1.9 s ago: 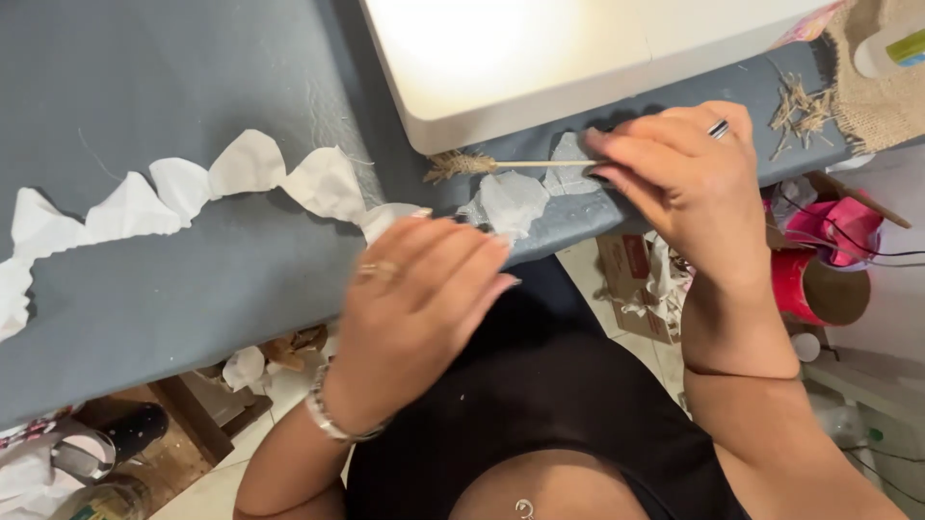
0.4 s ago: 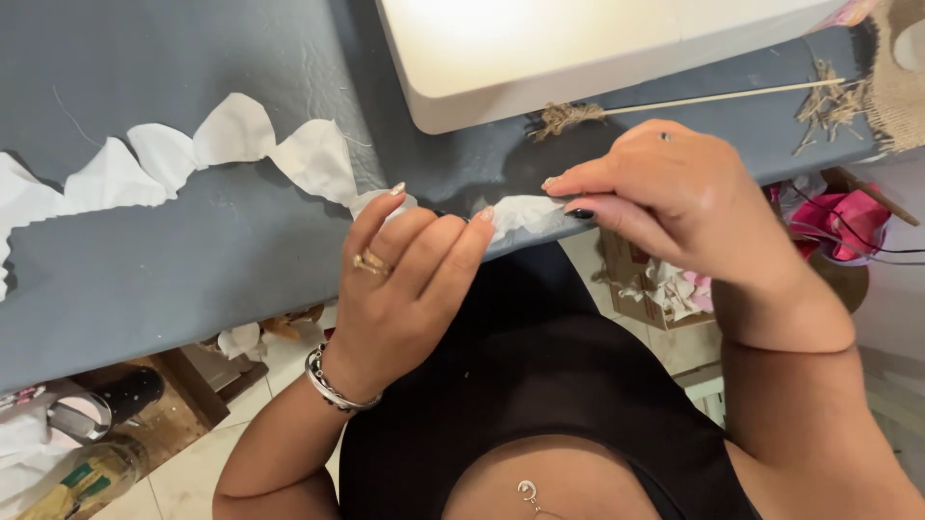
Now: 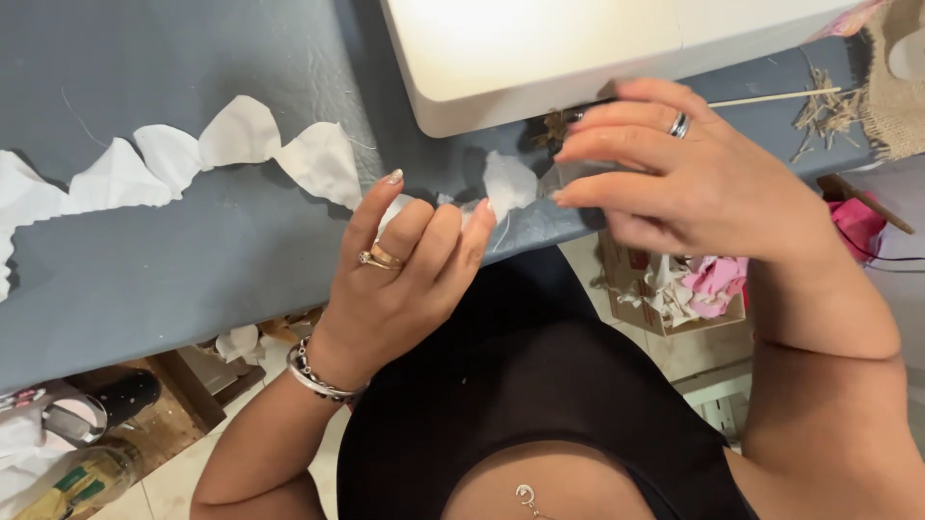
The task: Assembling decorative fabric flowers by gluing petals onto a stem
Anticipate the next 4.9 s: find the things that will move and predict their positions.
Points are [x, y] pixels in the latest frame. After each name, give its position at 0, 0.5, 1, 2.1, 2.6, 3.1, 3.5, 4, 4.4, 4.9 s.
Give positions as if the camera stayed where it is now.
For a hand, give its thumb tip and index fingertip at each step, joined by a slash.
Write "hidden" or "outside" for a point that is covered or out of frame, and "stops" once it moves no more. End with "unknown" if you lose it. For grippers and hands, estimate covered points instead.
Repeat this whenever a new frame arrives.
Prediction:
short strip of sheer fabric petals: [506, 188] [507, 226] [521, 230] [540, 197] [613, 238] [640, 229] [589, 281] [571, 193] [572, 155] [569, 196]
left hand: [483, 209]/[482, 213] [460, 245]/[467, 242] [453, 249]/[456, 249] [473, 269]/[476, 276] [624, 403]/[624, 389] [611, 381]/[628, 348] [538, 341]/[551, 332] [469, 197]/[469, 159] [516, 220]/[509, 200] [487, 261]/[490, 243]
right hand: [581, 207]/[568, 193] [545, 204]/[559, 212] [577, 209]/[576, 188] [637, 150]/[619, 164] [584, 316]/[547, 294] [634, 274]/[563, 266] [606, 234]/[588, 208] [670, 163]/[674, 143] [657, 149]/[676, 139] [644, 206]/[616, 206]

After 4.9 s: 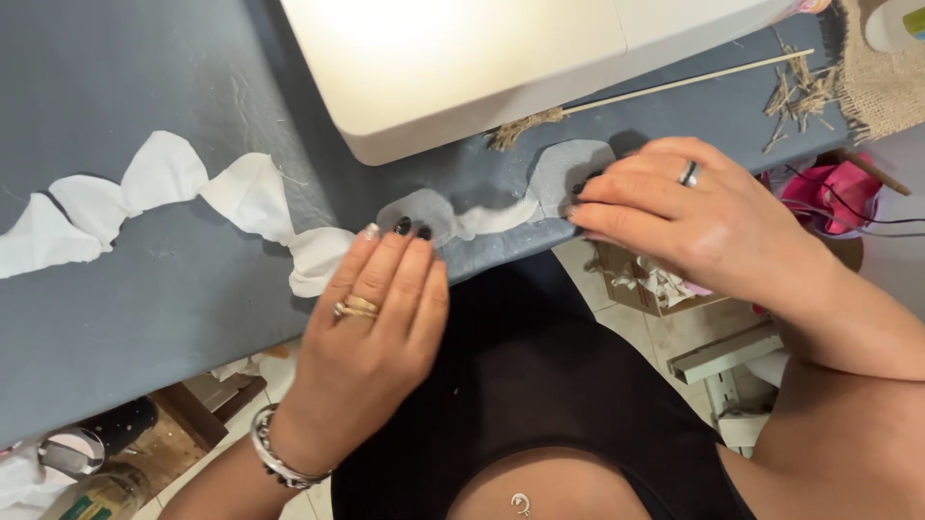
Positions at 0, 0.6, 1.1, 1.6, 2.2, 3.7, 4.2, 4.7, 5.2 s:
short strip of sheer fabric petals: [528, 207] [502, 195] [506, 213] [534, 184] [356, 253] stops
clear glue bottle: [896, 26] [896, 26] [896, 26] [896, 26] [896, 26] hidden [637, 211] [409, 238] [380, 262]
left hand: [439, 288]/[444, 266] [493, 309]/[473, 243] [498, 312]/[468, 247] [566, 299]/[541, 214] [615, 305]/[626, 215] [410, 333]/[405, 318] [414, 335]/[390, 275] [389, 338]/[381, 283] [359, 298]/[367, 289]
right hand: [608, 212]/[578, 214] [509, 276]/[494, 227] [536, 277]/[528, 198] [575, 279]/[565, 212] [628, 239]/[636, 200] unknown

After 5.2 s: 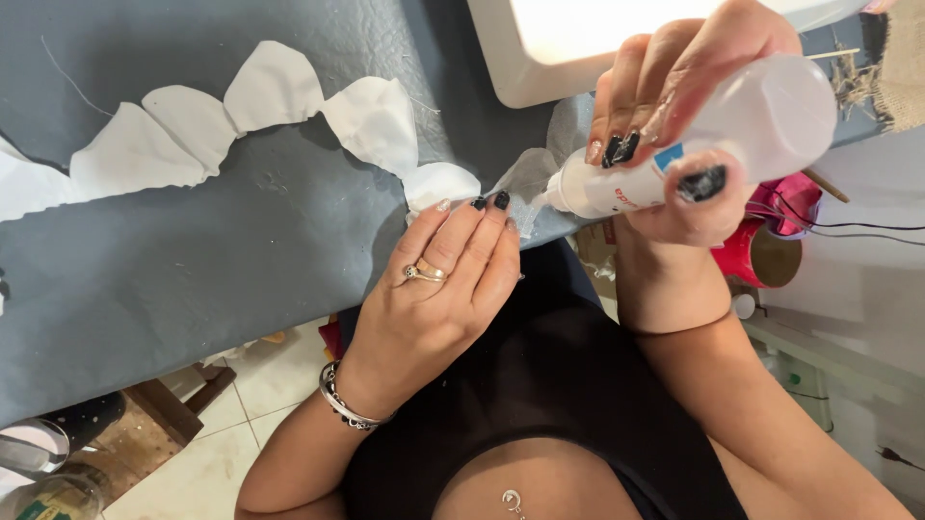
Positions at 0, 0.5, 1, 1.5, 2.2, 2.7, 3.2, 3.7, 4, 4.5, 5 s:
clear glue bottle: [694, 149] [719, 149] [680, 167] [711, 144] [692, 163] [707, 175] [693, 163] [686, 172] [737, 125] [851, 88] [897, 182]
left hand: [503, 234]/[508, 227] [504, 237]/[509, 230] [513, 241]/[510, 231] [520, 249]/[513, 231] [529, 260]/[511, 233] [529, 262]/[516, 234] [530, 267]/[515, 247] [529, 268]/[517, 245] [531, 269]/[517, 246] [541, 288]/[520, 261] [551, 278]/[519, 236]
right hand: [689, 170]/[668, 118] [680, 164]/[665, 114] [622, 223]/[618, 173] [645, 179]/[641, 150] [677, 200]/[620, 169] [654, 251]/[634, 178] [607, 229]/[616, 160] [604, 259]/[604, 169] [729, 128]/[685, 86] outside outside/[813, 95]

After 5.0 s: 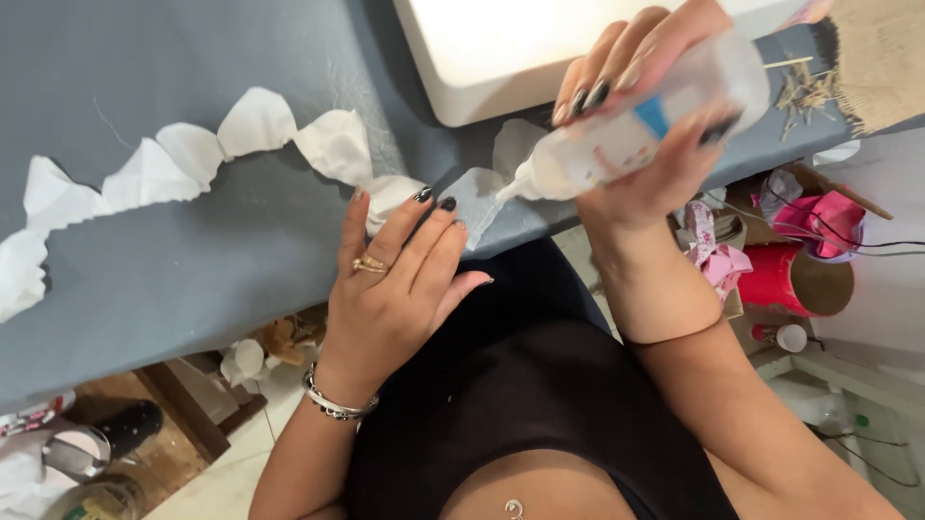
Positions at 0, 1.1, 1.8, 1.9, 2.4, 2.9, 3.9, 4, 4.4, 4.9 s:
clear glue bottle: [643, 127] [654, 158] [538, 195] [564, 171] [554, 172] [574, 141] [642, 97] [654, 84] [748, 56] [628, 238]
left hand: [493, 271]/[461, 233] [486, 266]/[459, 230] [481, 261]/[459, 231] [482, 261]/[458, 231] [485, 256]/[448, 235] [485, 251]/[456, 237] [496, 251]/[455, 235] [498, 253]/[455, 237] [492, 257]/[449, 247] [553, 332]/[551, 224]
right hand: [717, 110]/[635, 78] [732, 240]/[633, 123] [508, 269]/[498, 173] [519, 243]/[515, 172] [518, 234]/[510, 177] [553, 196]/[543, 119] [606, 75]/[739, 71] [638, 65]/[718, 56] outside [766, 127]/[638, 177]

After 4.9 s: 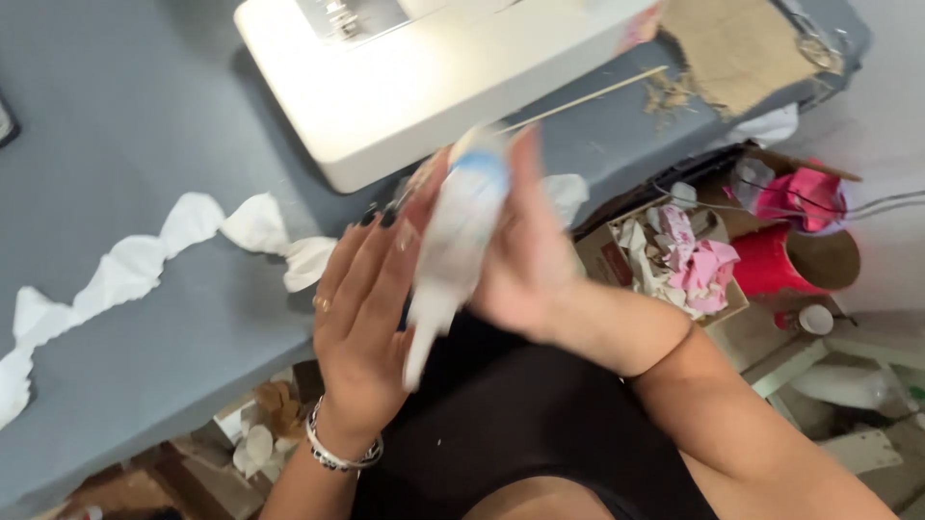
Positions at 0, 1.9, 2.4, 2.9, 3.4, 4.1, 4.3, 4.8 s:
clear glue bottle: [458, 238] [484, 315] [477, 338] [478, 349] [491, 370] [495, 376] [503, 385] [495, 369]
small metal scissors and snips: [818, 52] hidden [593, 252] [557, 359] [544, 360] [545, 369] [546, 338] [594, 319]
left hand: [413, 329]/[406, 241] [513, 333]/[489, 288] [507, 359]/[478, 310] [501, 362]/[478, 323] [518, 390]/[499, 353] [520, 400]/[505, 357] [525, 406]/[512, 369] [521, 382]/[502, 351]

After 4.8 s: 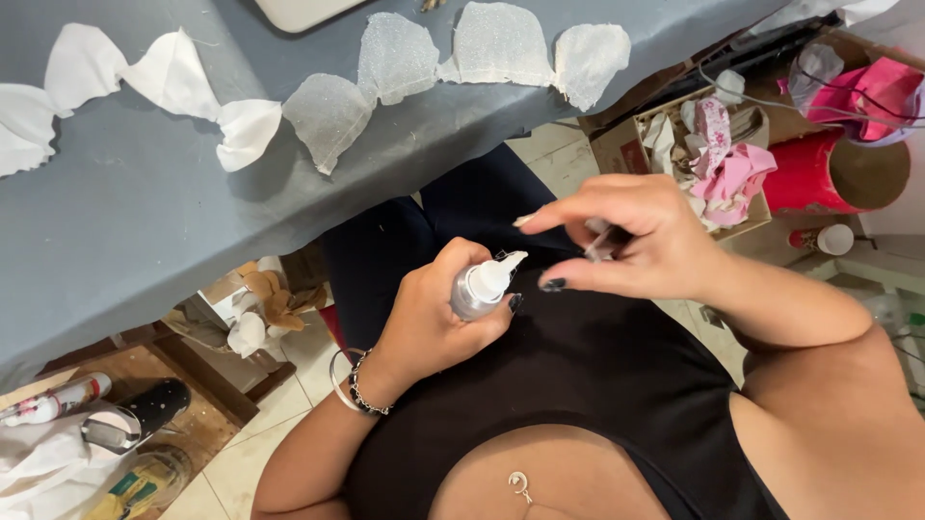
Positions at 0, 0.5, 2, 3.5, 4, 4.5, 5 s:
clear glue bottle: [481, 287] [489, 289] [435, 310] [495, 240] [496, 240] [495, 245] [516, 257]
small metal scissors and snips: [607, 241] [610, 241] [870, 104] [627, 110] [687, 121] [759, 143] hidden
left hand: [510, 305]/[491, 268] [519, 311]/[495, 268] [490, 297]/[464, 276] [528, 244]/[525, 217] [530, 244]/[527, 218] [528, 246]/[527, 222] [530, 276]/[531, 235]
right hand: [541, 272]/[535, 227] [533, 265]/[531, 253] [758, 106]/[766, 93] [692, 36]/[685, 55] [731, 63]/[722, 85] [781, 93]/[774, 92] outside

